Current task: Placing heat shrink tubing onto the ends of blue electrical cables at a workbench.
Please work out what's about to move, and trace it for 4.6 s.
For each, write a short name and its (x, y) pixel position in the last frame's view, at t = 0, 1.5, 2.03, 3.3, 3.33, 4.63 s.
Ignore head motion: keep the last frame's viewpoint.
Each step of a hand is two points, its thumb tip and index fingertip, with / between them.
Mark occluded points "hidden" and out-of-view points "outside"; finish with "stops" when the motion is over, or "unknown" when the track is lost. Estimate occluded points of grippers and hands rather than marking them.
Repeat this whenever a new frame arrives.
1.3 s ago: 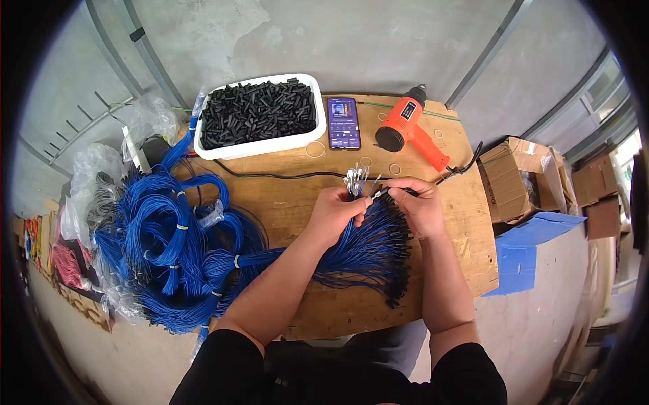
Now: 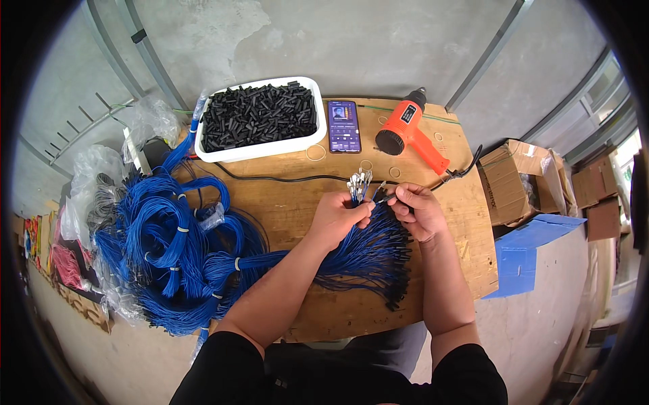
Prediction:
handful of black heat shrink tubes: (406, 207) (415, 191) (409, 196) (417, 194) (417, 194) (404, 196)
right hand: (400, 187)/(392, 190) (400, 187)/(396, 179) (390, 195)/(388, 186) (415, 178)/(408, 172) (416, 178)/(408, 172) (392, 192)/(389, 186)

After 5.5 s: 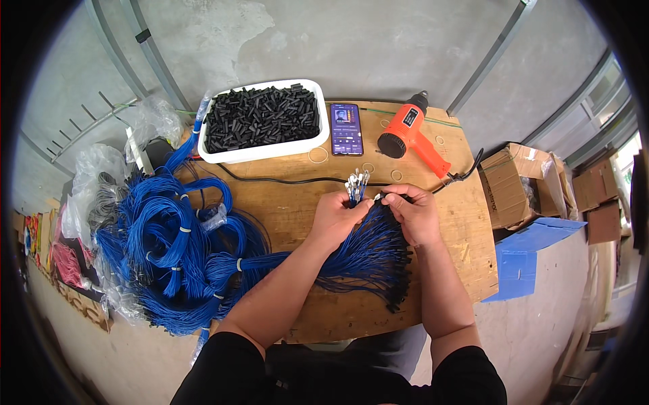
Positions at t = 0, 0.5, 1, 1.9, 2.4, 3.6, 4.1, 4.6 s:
handful of black heat shrink tubes: (406, 198) (408, 199) (408, 199) (410, 198) (407, 210) (405, 213) (416, 202) (409, 197)
right hand: (389, 196)/(386, 188) (390, 198)/(386, 190) (390, 201)/(387, 195) (393, 196)/(391, 194) (401, 191)/(393, 194) (396, 196)/(388, 196) (414, 181)/(404, 182) (392, 191)/(389, 190)

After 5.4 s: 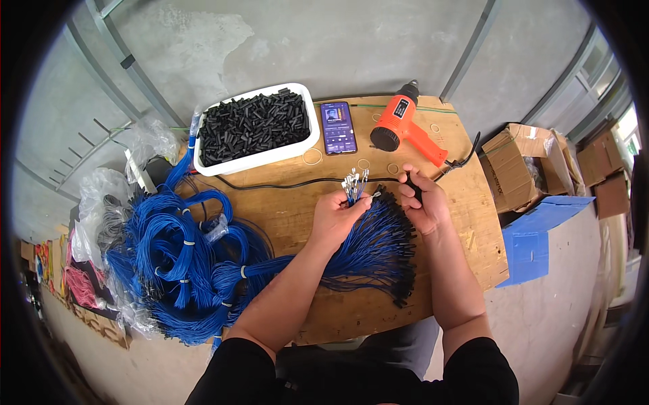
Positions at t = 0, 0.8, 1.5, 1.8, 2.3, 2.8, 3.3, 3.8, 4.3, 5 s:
handful of black heat shrink tubes: (415, 189) (400, 204) (400, 191) (400, 191) (403, 193) (406, 188) (405, 203) (403, 206) (402, 206) (405, 189)
left hand: (369, 201)/(367, 199) (365, 198)/(364, 199) (366, 200)/(364, 203) (366, 200)/(364, 204) (367, 202)/(366, 203) (368, 199)/(368, 201) (370, 202)/(370, 202) (371, 203)/(371, 205) (371, 203)/(370, 204) (378, 210)/(380, 205)
right hand: (415, 173)/(407, 167) (389, 188)/(386, 185) (385, 191)/(382, 184) (385, 193)/(382, 184) (385, 193)/(384, 189) (390, 188)/(389, 184) (397, 184)/(391, 187) (392, 189)/(387, 191) (393, 189)/(387, 190) (391, 186)/(387, 183)

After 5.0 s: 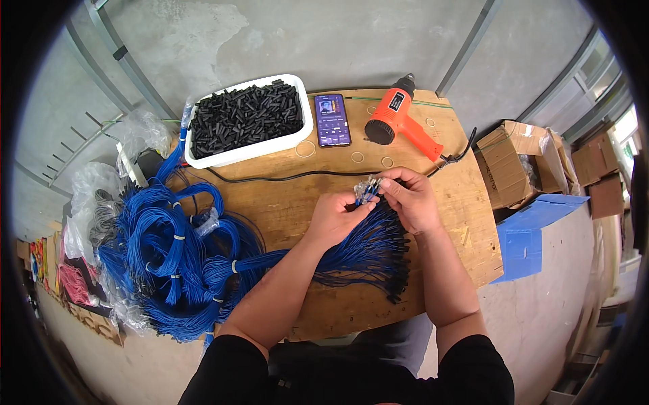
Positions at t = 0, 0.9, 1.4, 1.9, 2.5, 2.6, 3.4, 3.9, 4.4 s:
handful of black heat shrink tubes: (400, 183) (396, 189) (408, 184) (395, 184) (399, 185) (399, 185) (399, 195) (396, 199) (401, 193)
left hand: (371, 204)/(373, 200) (364, 198)/(365, 196) (364, 197)/(363, 197) (360, 193)/(357, 197) (362, 196)/(361, 199) (363, 197)/(362, 199) (362, 195)/(362, 197) (364, 197)/(364, 200) (363, 194)/(365, 194)
right hand: (385, 180)/(381, 177) (378, 187)/(377, 187) (409, 165)/(400, 162) (382, 182)/(380, 180) (383, 184)/(379, 178) (382, 184)/(379, 179) (389, 177)/(383, 173) (388, 179)/(382, 183) (392, 174)/(388, 177)

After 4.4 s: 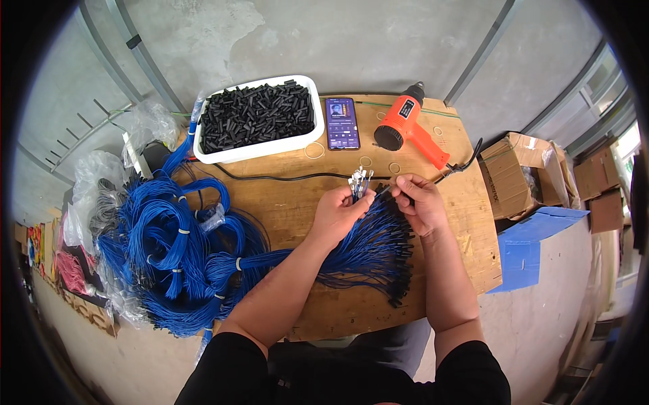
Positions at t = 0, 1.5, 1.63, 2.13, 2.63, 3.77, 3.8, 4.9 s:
right hand: (400, 180)/(395, 182) (385, 191)/(382, 192) (394, 184)/(386, 185) (410, 174)/(404, 171) (407, 178)/(404, 174) (388, 189)/(385, 182) stops

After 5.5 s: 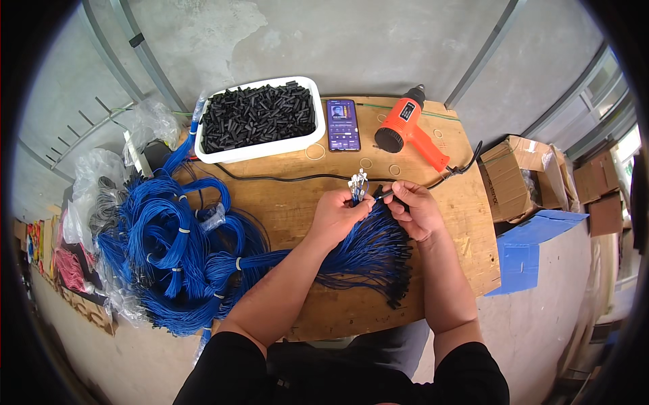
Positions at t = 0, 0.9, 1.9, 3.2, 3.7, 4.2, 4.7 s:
handful of black heat shrink tubes: (403, 205) (401, 206) (411, 192) (407, 194) stops

